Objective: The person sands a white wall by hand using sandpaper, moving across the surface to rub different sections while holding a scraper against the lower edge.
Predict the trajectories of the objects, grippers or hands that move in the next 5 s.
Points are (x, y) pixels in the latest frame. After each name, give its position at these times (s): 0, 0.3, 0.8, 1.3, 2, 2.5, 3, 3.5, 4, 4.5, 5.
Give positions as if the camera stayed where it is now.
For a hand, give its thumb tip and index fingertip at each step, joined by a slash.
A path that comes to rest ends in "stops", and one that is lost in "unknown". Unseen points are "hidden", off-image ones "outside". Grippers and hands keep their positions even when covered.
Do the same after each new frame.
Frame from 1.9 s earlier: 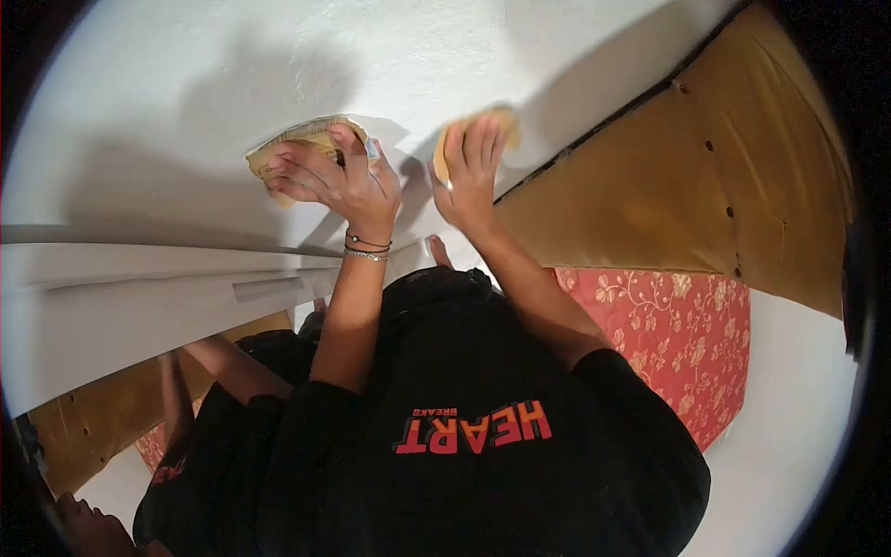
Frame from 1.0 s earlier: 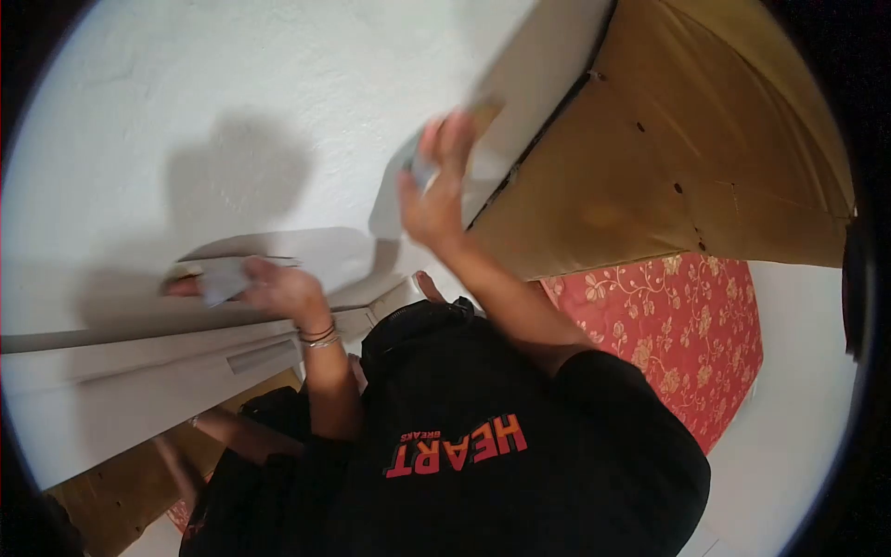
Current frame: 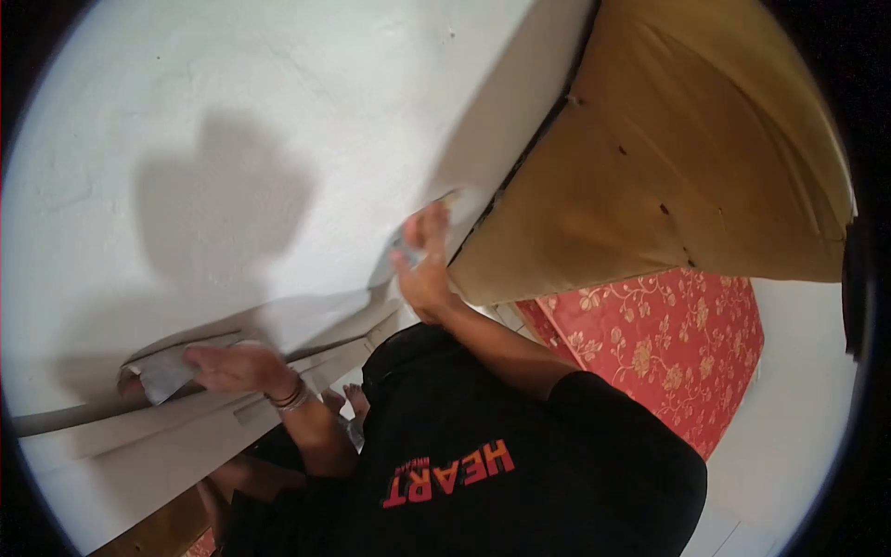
yellow and grey sandpaper sheet: (167, 369) (255, 334) (247, 328) (246, 333) (183, 366) (219, 351) (243, 344) (252, 338) (243, 338) (242, 344) (240, 337)
yellow and grey sandpaper sheet: (422, 230) (411, 189) (414, 213) (388, 209) (506, 155) (504, 151) (516, 138) (512, 129) (515, 124) (506, 134) (498, 132)
left hand: (238, 331)/(205, 338) (268, 319)/(228, 327) (282, 311)/(228, 318) (255, 316)/(225, 326) (224, 331)/(198, 332) (245, 325)/(215, 325) (262, 318)/(231, 318) (271, 311)/(230, 329) (248, 319)/(205, 337) (260, 322)/(254, 318) (264, 315)/(214, 330)
right hand: (391, 252)/(426, 204) (366, 243)/(396, 156) (362, 239)/(404, 169) (336, 255)/(367, 181) (471, 158)/(518, 130) (457, 146)/(504, 112) (474, 136)/(527, 102) (455, 136)/(512, 90) (483, 125)/(538, 82) (455, 137)/(510, 94) (439, 140)/(499, 88)

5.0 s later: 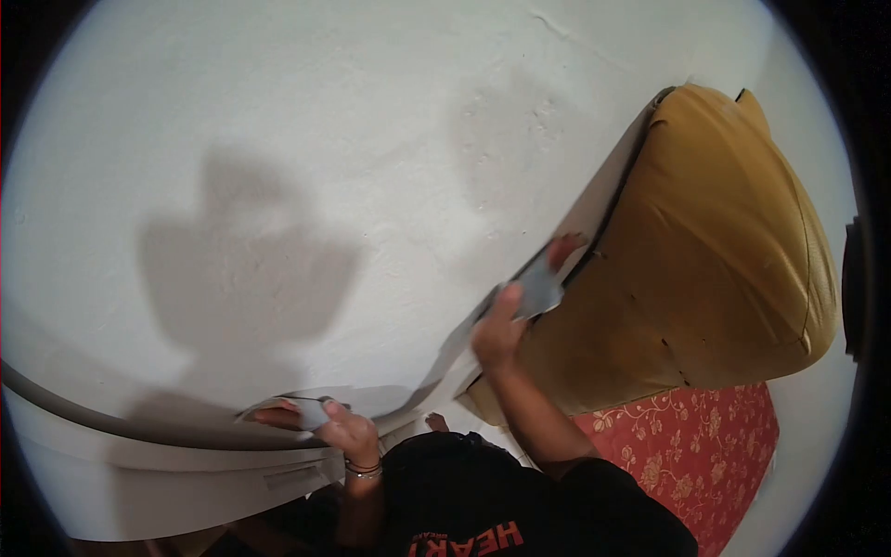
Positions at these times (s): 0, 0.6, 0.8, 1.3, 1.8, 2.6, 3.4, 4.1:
yellow and grey sandpaper sheet: (299, 412) (215, 424) (260, 418) (275, 422) (276, 424) (191, 430) (267, 407) (227, 423)
yellow and grey sandpaper sheet: (539, 287) (469, 344) (522, 312) (539, 297) (550, 284) (468, 353) (454, 352) (500, 344)
left hand: (326, 400)/(275, 400) (244, 405)/(220, 394) (291, 399)/(271, 397) (294, 402)/(280, 399) (298, 407)/(273, 403) (242, 409)/(222, 410) (294, 399)/(261, 400) (286, 401)/(259, 400)
right hand: (496, 291)/(543, 249) (449, 345)/(489, 307) (493, 304)/(536, 279) (496, 302)/(541, 274) (498, 301)/(525, 289) (441, 358)/(465, 326) (416, 363)/(441, 319) (490, 325)/(487, 325)

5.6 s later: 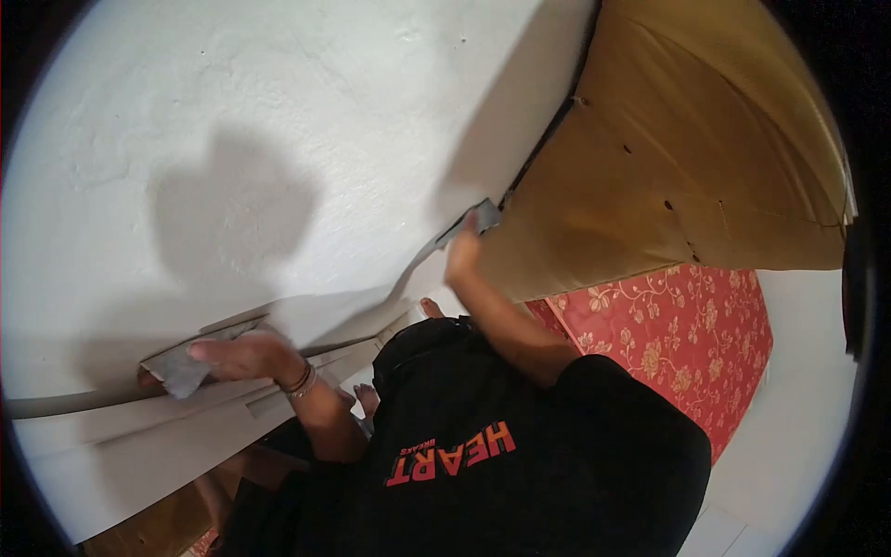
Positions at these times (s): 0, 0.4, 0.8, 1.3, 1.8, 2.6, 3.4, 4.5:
yellow and grey sandpaper sheet: (181, 366) (245, 334) (263, 312) (253, 315) (243, 297) hidden hidden hidden
yellow and grey sandpaper sheet: (473, 221) (449, 207) (457, 163) (458, 161) (461, 178) (502, 292) (512, 24) hidden
left hand: (200, 338)/(207, 325) (267, 316)/(235, 323) (285, 302)/(240, 307) (275, 301)/(223, 312) (273, 284)/(219, 297) unknown
right hand: (440, 209)/(456, 180) (420, 238)/(432, 198) (418, 213)/(434, 153) (403, 192)/(452, 134) (412, 220)/(435, 162) (502, 300)/(502, 317) (422, 90)/(421, 9) unknown

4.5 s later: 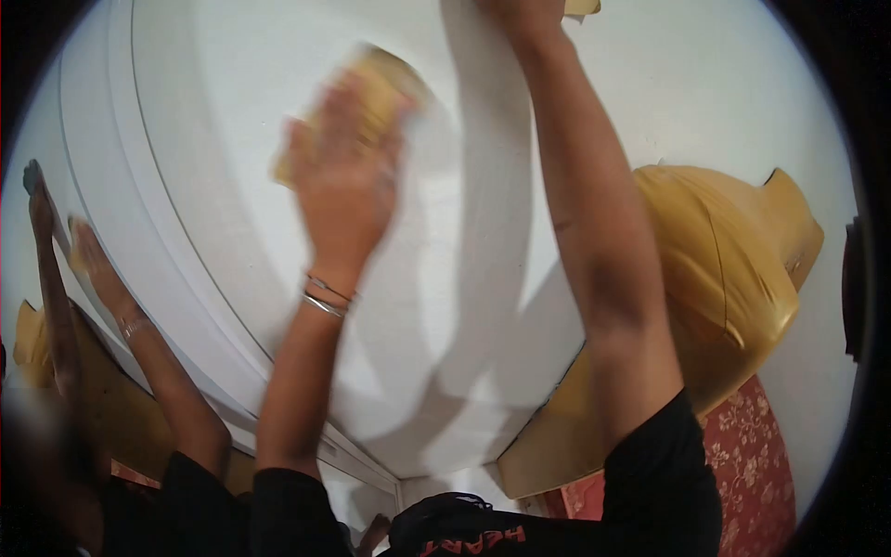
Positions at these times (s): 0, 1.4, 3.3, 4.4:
yellow and grey sandpaper sheet: (355, 114) hidden (309, 240) (342, 317)
yellow and grey sandpaper sheet: (581, 7) hidden hidden (429, 309)
left hand: (385, 128)/(379, 81) (363, 256)/(324, 235) (404, 216)/(353, 182) (389, 333)/(339, 313)
right hand: outside (580, 400)/(595, 376) (462, 186)/(505, 143) (392, 342)/(405, 307)

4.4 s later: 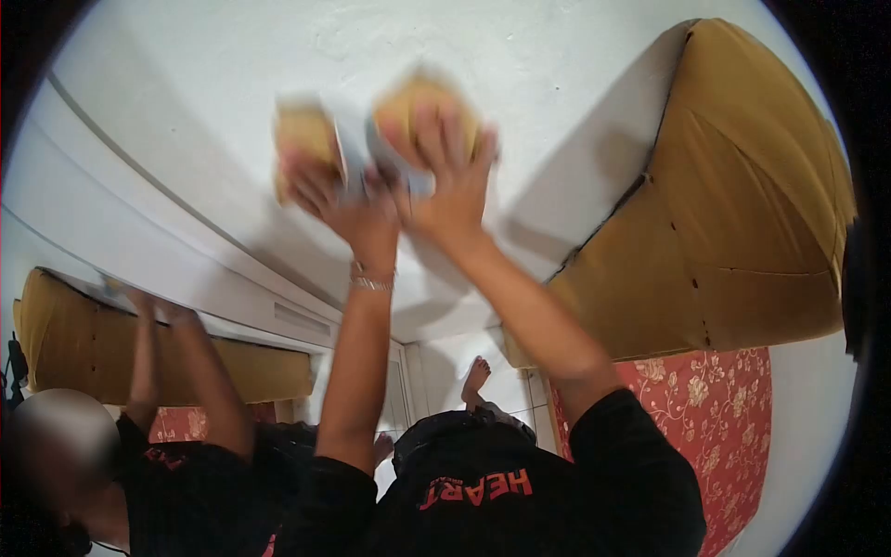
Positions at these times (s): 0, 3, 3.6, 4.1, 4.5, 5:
yellow and grey sandpaper sheet: (313, 146) outside (264, 119) (287, 137) (355, 194) (316, 77)
yellow and grey sandpaper sheet: (425, 128) hidden (565, 93) (536, 133) (503, 181) (519, 75)
left hand: (374, 161)/(309, 143) (284, 15)/(250, 16) (314, 126)/(241, 113) (339, 130)/(278, 129) (385, 206)/(339, 190) (379, 84)/(308, 64)
right hand: (379, 173)/(393, 125) outside (534, 124)/(567, 75) (492, 150)/(518, 117) (483, 206)/(493, 169) (459, 99)/(498, 60)

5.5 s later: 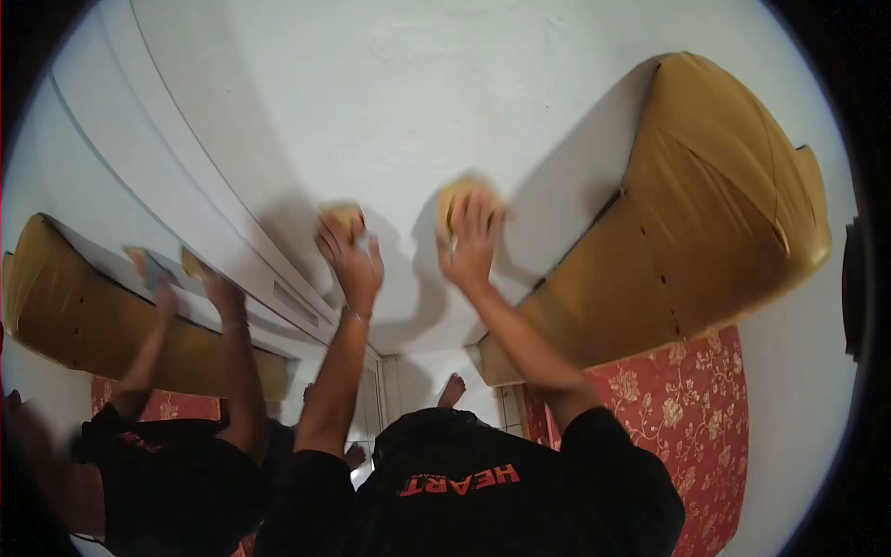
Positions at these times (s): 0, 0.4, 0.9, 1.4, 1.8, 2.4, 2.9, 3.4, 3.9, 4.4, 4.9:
yellow and grey sandpaper sheet: (344, 224) (253, 92) (359, 253) (329, 239) (303, 227) (190, 49) (330, 255) (177, 9) (323, 268) (339, 266) (355, 265)
yellow and grey sandpaper sheet: (468, 207) (555, 70) (424, 248) (408, 246) (394, 245) (428, 261) (452, 273) (487, 265) (525, 256) (506, 263) (484, 270)
left hand: (374, 235)/(329, 216) (337, 51)/(285, 32) (375, 261)/(353, 238) unknown
right hand: (441, 232)/(457, 195) (453, 49)/(492, 6) (425, 263)/(412, 232) unknown

